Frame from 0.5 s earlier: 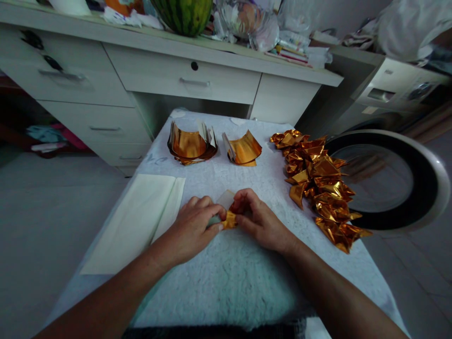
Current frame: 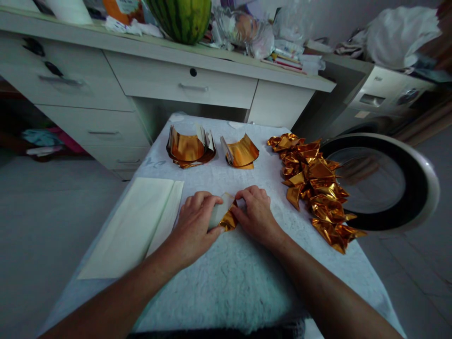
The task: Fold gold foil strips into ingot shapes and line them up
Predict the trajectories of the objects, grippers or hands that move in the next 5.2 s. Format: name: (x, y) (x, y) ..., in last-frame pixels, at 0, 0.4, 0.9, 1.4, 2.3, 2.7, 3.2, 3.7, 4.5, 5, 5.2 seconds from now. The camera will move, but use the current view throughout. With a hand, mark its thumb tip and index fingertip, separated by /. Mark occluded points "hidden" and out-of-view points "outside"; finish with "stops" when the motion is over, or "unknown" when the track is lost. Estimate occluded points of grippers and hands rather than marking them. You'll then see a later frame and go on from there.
gold foil sheet with white backing: (225, 215) (226, 211) (226, 201) (224, 202) (224, 198) (221, 203) (222, 207) (221, 210) stops
left hand: (218, 225)/(222, 207) (220, 227)/(220, 187) (216, 201)/(204, 177) (211, 196)/(210, 193) (223, 209)/(222, 187) (213, 206)/(219, 188) (217, 213)/(230, 200) (213, 218)/(216, 221) (216, 226)/(217, 227) (213, 223)/(216, 227) (212, 222)/(216, 227)
right hand: (234, 207)/(234, 200) (234, 208)/(234, 198) (235, 210)/(241, 209) (229, 219)/(232, 216) (226, 214)/(231, 199) (243, 223)/(234, 194) (226, 229)/(221, 232) (222, 229)/(219, 231) (224, 224)/(223, 226) stops

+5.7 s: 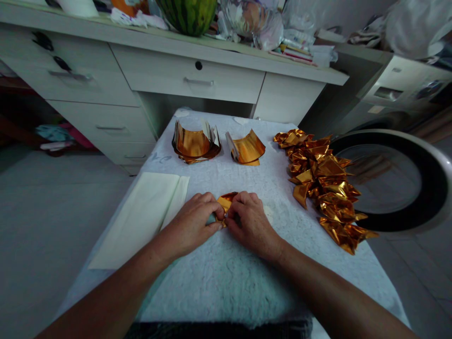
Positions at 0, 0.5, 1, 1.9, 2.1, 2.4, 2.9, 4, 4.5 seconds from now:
left hand: (220, 222)/(222, 222) (220, 222)/(225, 223) (219, 223)/(225, 221) (222, 220)/(224, 223) (221, 219)/(220, 212) (221, 220)/(225, 195) (216, 199)/(217, 182) (215, 208)/(226, 210) (223, 230)/(229, 221)
right hand: (229, 218)/(229, 220) (229, 219)/(228, 213) (233, 221)/(224, 200) (237, 198)/(235, 202) (237, 201)/(236, 197) (240, 203)/(236, 201) (244, 201)/(247, 201) (241, 218)/(233, 220) (239, 238)/(232, 220)

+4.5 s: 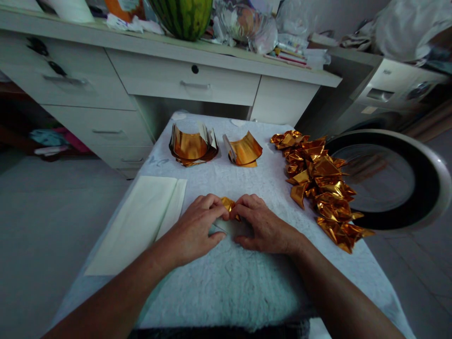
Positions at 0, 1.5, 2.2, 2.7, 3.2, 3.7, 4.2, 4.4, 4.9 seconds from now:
left hand: (221, 233)/(228, 223) (227, 224)/(228, 228) (224, 221)/(227, 224) (223, 220)/(225, 225) (224, 221)/(226, 225) (224, 221)/(225, 225) (224, 221)/(227, 222) (223, 222)/(228, 222) (221, 224)/(227, 220)
right hand: (238, 240)/(230, 222) (237, 225)/(235, 221) (237, 218)/(233, 217) (240, 213)/(234, 216) (238, 216)/(232, 217) (236, 215)/(231, 220) (234, 217)/(231, 219) (233, 218)/(231, 219) (233, 221)/(230, 218)

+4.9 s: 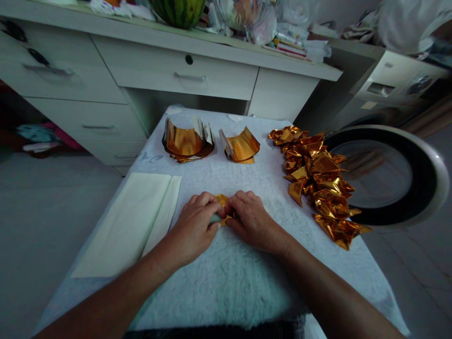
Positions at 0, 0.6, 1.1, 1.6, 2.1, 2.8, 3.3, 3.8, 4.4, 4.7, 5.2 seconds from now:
left hand: (217, 221)/(223, 217) (213, 223)/(224, 218) (207, 221)/(222, 211) (208, 211)/(220, 208) (208, 208)/(217, 203) (212, 224)/(214, 221) (211, 217)/(219, 218) (216, 215)/(217, 220) (214, 216)/(213, 221) (216, 218)/(222, 216) (215, 216)/(224, 220)
right hand: (230, 219)/(227, 216) (238, 224)/(227, 218) (230, 222)/(225, 219) (228, 223)/(225, 222) (232, 220)/(231, 223) (247, 212)/(240, 215) (239, 221)/(236, 216) (236, 215)/(234, 217) stops

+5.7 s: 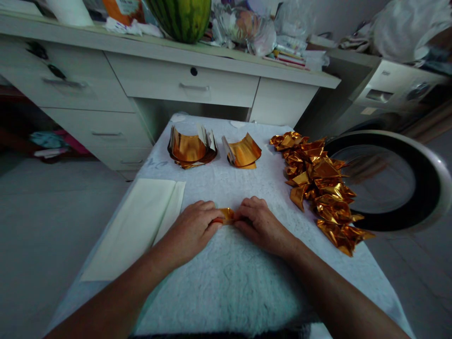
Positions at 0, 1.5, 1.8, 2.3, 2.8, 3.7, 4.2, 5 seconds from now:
left hand: (220, 221)/(225, 227) (217, 220)/(215, 226) (216, 219)/(212, 225) (212, 214)/(208, 223) (211, 216)/(207, 220) (207, 215)/(212, 219) (213, 218)/(213, 219) (202, 217)/(213, 218)
right hand: (236, 222)/(236, 225) (231, 220)/(229, 222) (233, 216)/(233, 216) (233, 215)/(233, 214) (232, 214)/(233, 213) (234, 213)/(227, 219) (222, 214)/(227, 214) (227, 216)/(228, 210)

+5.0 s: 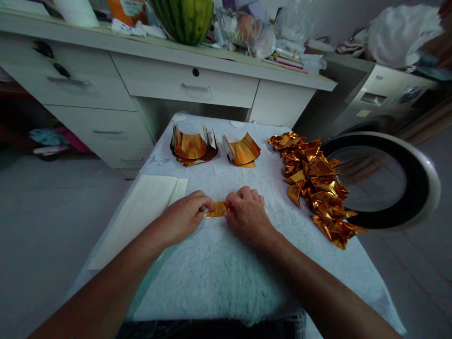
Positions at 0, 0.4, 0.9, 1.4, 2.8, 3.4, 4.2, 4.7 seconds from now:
gold foil sheet with white backing: (218, 209) (221, 209) (223, 209) (221, 210) (223, 198) (224, 200) (223, 203) (222, 204)
left hand: (202, 212)/(213, 213) (201, 212)/(214, 213) (202, 213)/(214, 213) (210, 220)/(213, 214) (211, 196)/(219, 192) (213, 199)/(219, 194) (212, 199)/(219, 202) (209, 202)/(216, 197)
right hand: (227, 211)/(227, 206) (235, 210)/(233, 197) (248, 210)/(239, 199) (232, 214)/(230, 212) (237, 202)/(233, 202) (237, 201)/(233, 202) (236, 202)/(232, 206) (236, 205)/(231, 204)

